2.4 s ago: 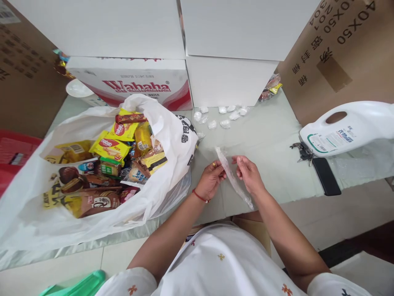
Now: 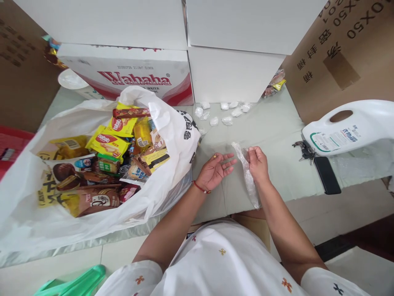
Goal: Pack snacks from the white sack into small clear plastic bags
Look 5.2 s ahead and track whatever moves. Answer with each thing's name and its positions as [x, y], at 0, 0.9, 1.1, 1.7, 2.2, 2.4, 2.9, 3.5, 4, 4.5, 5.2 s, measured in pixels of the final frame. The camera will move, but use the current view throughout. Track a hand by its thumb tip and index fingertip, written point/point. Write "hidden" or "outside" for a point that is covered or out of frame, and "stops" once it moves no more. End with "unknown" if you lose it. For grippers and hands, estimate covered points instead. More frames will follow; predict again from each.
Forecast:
small clear plastic bag: [247, 174] [238, 162] [242, 160] [238, 157] [243, 163] [246, 162] [233, 155] [236, 172] stops
clear packet of dark snack: [276, 79] [276, 79] [276, 79] [276, 79] [276, 79] [276, 79] [281, 80] [286, 82] [251, 139] [245, 143] [242, 143]
left hand: [226, 156]/[224, 159] [242, 166]/[236, 166] [238, 167]/[230, 165] [234, 162]/[229, 163] [239, 157]/[231, 161] [241, 162]/[232, 159] [227, 161]/[223, 155] [223, 159]/[215, 153] [247, 143]/[247, 140] [245, 149]/[241, 145] [241, 146]/[238, 142]
right hand: [249, 147]/[248, 155] [246, 148]/[246, 156] [253, 145]/[252, 153] [243, 161]/[238, 164] [246, 164]/[244, 173] [248, 165]/[248, 171] unknown

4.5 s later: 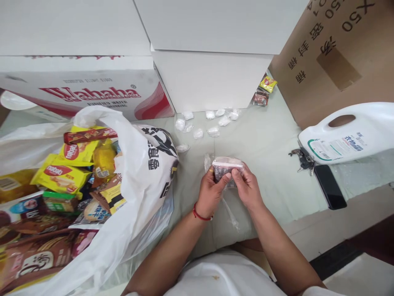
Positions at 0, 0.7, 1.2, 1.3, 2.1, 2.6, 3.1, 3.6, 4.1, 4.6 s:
small clear plastic bag: [225, 206] [225, 206] [225, 206] [225, 206] [212, 185] [209, 177] [210, 178] [205, 173] [208, 171] [209, 185]
clear packet of dark snack: [228, 171] [224, 171] [249, 167] [264, 153] hidden hidden hidden hidden hidden hidden
left hand: [232, 173]/[228, 165] [226, 171]/[224, 162] [221, 170]/[222, 163] [216, 169]/[218, 165] [205, 189]/[208, 186] [214, 185]/[215, 189] [214, 191]/[214, 192] [205, 181]/[204, 184] [211, 182]/[212, 189] [209, 185]/[205, 191]
right hand: [235, 170]/[228, 162] [235, 182]/[230, 178] [259, 166]/[258, 172] [269, 149]/[273, 157] [220, 177]/[224, 179] [223, 166]/[225, 168] [223, 161]/[226, 166] [237, 158]/[223, 167] [216, 169]/[220, 174] [221, 173]/[227, 178]

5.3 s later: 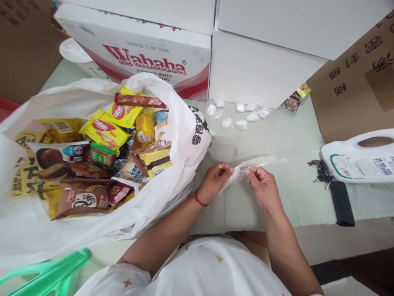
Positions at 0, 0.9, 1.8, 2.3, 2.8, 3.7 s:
small clear plastic bag: [242, 170] [237, 181] [241, 179] [237, 188] [245, 173] [245, 172]
white paper cup with blue print: [79, 56] [79, 56] [79, 56] [79, 56] [73, 57] [228, 78]
left hand: [236, 169]/[229, 177] [236, 170]/[239, 182] [237, 174]/[229, 175] [221, 209]/[214, 200] [25, 63]/[34, 68] [189, 57]/[184, 61]
right hand: [245, 169]/[246, 176] [241, 184]/[242, 191] [249, 186]/[247, 188] [243, 186]/[240, 189] [246, 183]/[246, 181] [248, 183]/[243, 182]

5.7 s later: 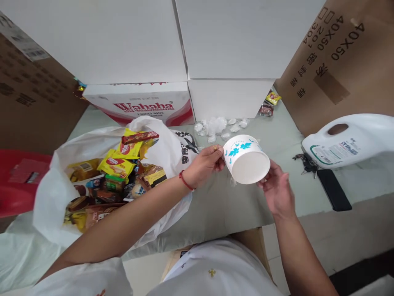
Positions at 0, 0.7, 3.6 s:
small clear plastic bag: [241, 171] [251, 159] [247, 166]
white paper cup with blue print: [246, 160] [292, 121] hidden
bunch of wrapped snack bars: [81, 87] [81, 87] outside
left hand: [227, 148]/[222, 159] [244, 208]/[255, 189] [7, 161]/[2, 176]
right hand: [279, 173]/[264, 161] [294, 120]/[296, 121] [237, 172]/[238, 169]

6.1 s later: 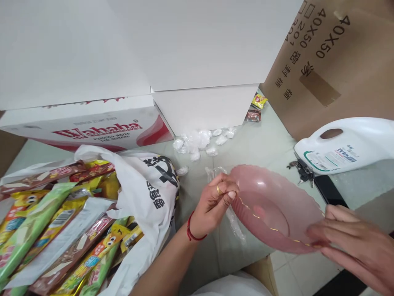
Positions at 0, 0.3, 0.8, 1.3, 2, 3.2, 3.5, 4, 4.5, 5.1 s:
small clear plastic bag: [229, 210] [229, 210] [229, 210] [204, 192] [225, 230] [223, 216] [213, 211] [213, 222] [227, 206] [231, 215]
pink translucent bowl: [274, 209] [280, 141] [267, 111] [263, 107] stops
left hand: [234, 193]/[239, 202] [212, 184]/[206, 178] [219, 197]/[209, 185] [210, 194]/[210, 196] [223, 208]/[221, 202] [225, 212]/[222, 207] [220, 203]/[218, 200] [222, 205]/[220, 202] [229, 207]/[227, 205] [219, 204]/[216, 207]
right hand: [318, 248]/[305, 237] [294, 165]/[295, 169] [267, 129]/[267, 129] [262, 134]/[257, 138] [246, 189]/[246, 194] [253, 181]/[246, 183] [230, 207]/[233, 205] [234, 205]/[236, 205] [242, 201]/[245, 201] [249, 203]/[251, 203]

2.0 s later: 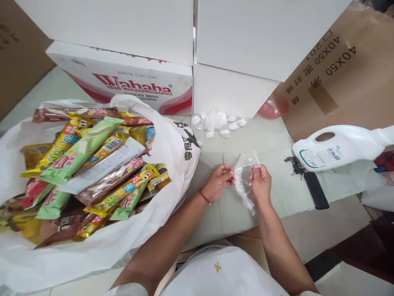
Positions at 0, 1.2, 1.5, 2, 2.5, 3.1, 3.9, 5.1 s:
small clear plastic bag: [245, 179] [244, 167] [239, 158] [238, 167] [247, 162] [250, 166] [238, 173] [243, 174]
left hand: [237, 172]/[232, 171] [239, 174]/[232, 175] [235, 168]/[229, 170] [236, 170]/[230, 171] [241, 173]/[236, 176] [231, 172]/[227, 175] [240, 174]/[239, 180] [246, 184]/[235, 187]
right hand: [255, 163]/[252, 170] [263, 156]/[254, 161] [242, 173]/[242, 176] [246, 172]/[244, 176] [252, 170]/[252, 174] [257, 174]/[256, 177] [244, 172]/[242, 177] [244, 175]/[243, 181]

